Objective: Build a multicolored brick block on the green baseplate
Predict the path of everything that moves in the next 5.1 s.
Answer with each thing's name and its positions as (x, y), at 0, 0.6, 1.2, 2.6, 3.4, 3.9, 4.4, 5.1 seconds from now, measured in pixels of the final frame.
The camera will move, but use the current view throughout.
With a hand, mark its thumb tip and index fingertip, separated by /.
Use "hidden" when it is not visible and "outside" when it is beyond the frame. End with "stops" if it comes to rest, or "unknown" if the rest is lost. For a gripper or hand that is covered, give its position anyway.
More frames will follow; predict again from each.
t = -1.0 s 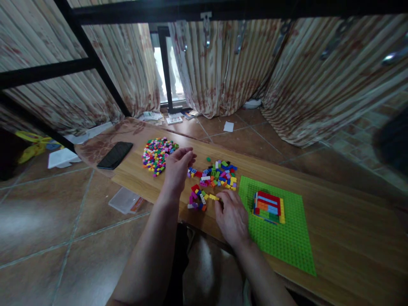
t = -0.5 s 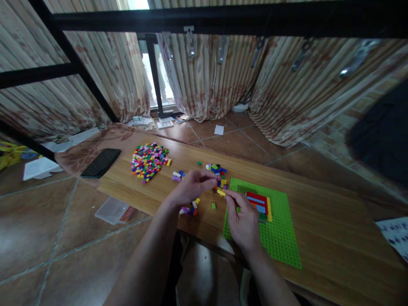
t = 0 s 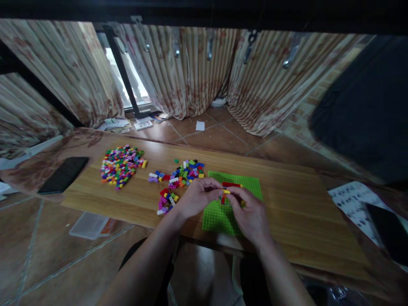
long yellow brick: (226, 192) (236, 199) stops
long white brick: (173, 180) (173, 180) (173, 180) hidden hidden hidden (230, 199) (233, 199)
left hand: (226, 194)/(225, 194) (226, 194)/(222, 191) (231, 197)/(223, 183) (200, 172)/(201, 170) (172, 184)/(173, 181) (176, 181)/(176, 182) (229, 201)/(228, 204) (236, 204)/(236, 206)
right hand: (228, 195)/(224, 191) (241, 201)/(237, 199) (242, 202)/(240, 196) (256, 188)/(253, 187) (247, 191)/(246, 190) (249, 190)/(247, 189) (235, 203)/(232, 196) (236, 204)/(233, 203)

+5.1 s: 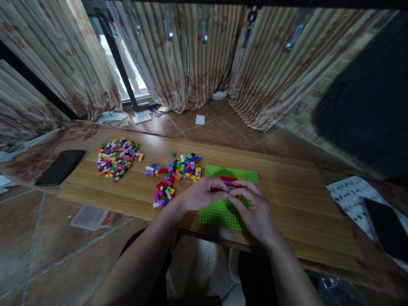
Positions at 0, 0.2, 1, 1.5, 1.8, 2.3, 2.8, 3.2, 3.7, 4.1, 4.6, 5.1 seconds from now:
left hand: (231, 197)/(231, 199) (231, 198)/(231, 199) (220, 190)/(217, 185) (231, 194)/(224, 181) (231, 191)/(225, 180) (231, 192)/(224, 181) (231, 193)/(222, 177) (211, 173)/(209, 168) (177, 151)/(177, 150) (150, 146)/(150, 145) (148, 152)/(147, 152) (162, 162)/(163, 163)
right hand: (231, 197)/(228, 197) (231, 198)/(228, 196) (235, 198)/(232, 198) (237, 196)/(237, 193) (247, 187)/(245, 183) (237, 191)/(239, 183) (237, 190)/(238, 184) (268, 181)/(259, 181) (212, 207)/(207, 204) (162, 230)/(154, 218) (157, 212)/(159, 190) (177, 191)/(187, 173)

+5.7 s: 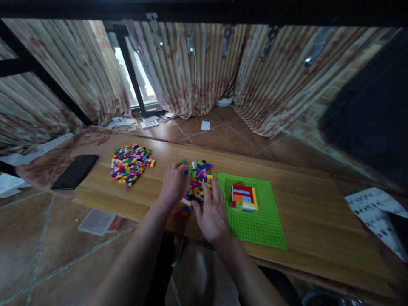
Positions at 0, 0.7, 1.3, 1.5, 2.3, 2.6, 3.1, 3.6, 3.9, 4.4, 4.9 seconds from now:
lime green brick: hidden hidden (190, 167) (203, 172) (235, 203) stops
left hand: (187, 176)/(192, 169) (188, 176)/(191, 172) (195, 169)/(196, 166) (207, 174)/(205, 173) (239, 203)/(235, 203) (238, 204)/(234, 208) (239, 203)/(236, 206) (240, 203)/(236, 206) (232, 191)/(230, 201) (240, 199)/(237, 200) (241, 199)/(236, 199)
right hand: (195, 200)/(202, 184) (198, 202)/(203, 187) (201, 199)/(203, 186) (218, 198)/(211, 190) (296, 189)/(291, 185) (294, 190)/(287, 185) (243, 196)/(252, 183) (241, 196)/(251, 182) (273, 186)/(269, 184) (253, 193)/(251, 185) (254, 194)/(252, 186)

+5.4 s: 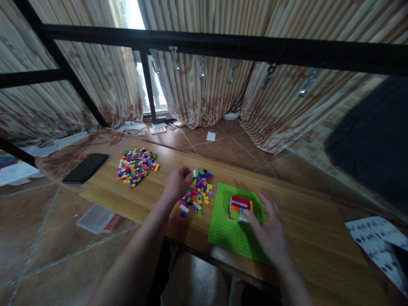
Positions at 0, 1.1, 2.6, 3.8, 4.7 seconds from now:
left hand: (191, 176)/(193, 178) (190, 180)/(191, 182) (193, 179)/(193, 176) (194, 178)/(196, 176) (203, 180)/(204, 175)
right hand: (248, 210)/(257, 193) (235, 218)/(238, 198) (233, 218)/(238, 198) stops

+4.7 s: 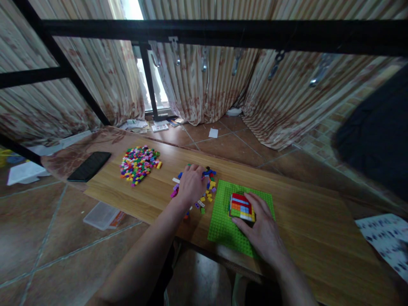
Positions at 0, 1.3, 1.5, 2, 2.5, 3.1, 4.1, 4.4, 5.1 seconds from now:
long white brick: (176, 180) (176, 180) (176, 180) (176, 180) (176, 180) hidden (164, 174) (216, 186) (252, 194)
pile of assorted larger bricks: (198, 187) (189, 187) (188, 187) (186, 183) (192, 184) stops
left hand: (206, 177)/(207, 172) (224, 206)/(226, 200) (225, 204)/(226, 199) (211, 189)/(213, 190) (193, 200)/(186, 180) (201, 192)/(192, 172) (165, 177)/(164, 178) (210, 190)/(210, 189) (236, 192)/(241, 194)
right hand: (236, 214)/(243, 193) (237, 215)/(242, 196) (237, 215)/(242, 197) (239, 215)/(242, 197) (239, 216)/(242, 196) (238, 217)/(243, 196) (259, 207)/(258, 193) (272, 201)/(264, 194) (254, 198)/(248, 190)

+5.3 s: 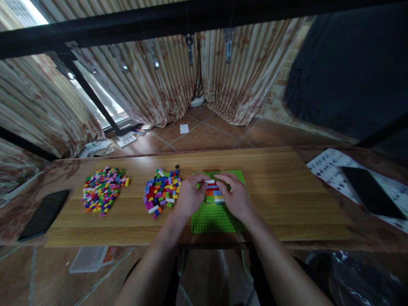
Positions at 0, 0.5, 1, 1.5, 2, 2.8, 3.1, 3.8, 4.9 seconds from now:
left hand: (206, 183)/(212, 183) (205, 183)/(209, 174) (204, 181)/(208, 175) (205, 180)/(209, 177) (207, 181)/(210, 179) (207, 181)/(207, 177) (207, 181)/(207, 176) (184, 174)/(183, 171) (162, 179)/(161, 175)
right hand: (219, 182)/(212, 178) (216, 181)/(210, 180) (216, 181)/(211, 180) (211, 187)/(209, 188) (208, 190)/(207, 189) (209, 190)/(205, 187) (209, 190)/(206, 186) (216, 186)/(212, 184) (218, 185)/(215, 184)

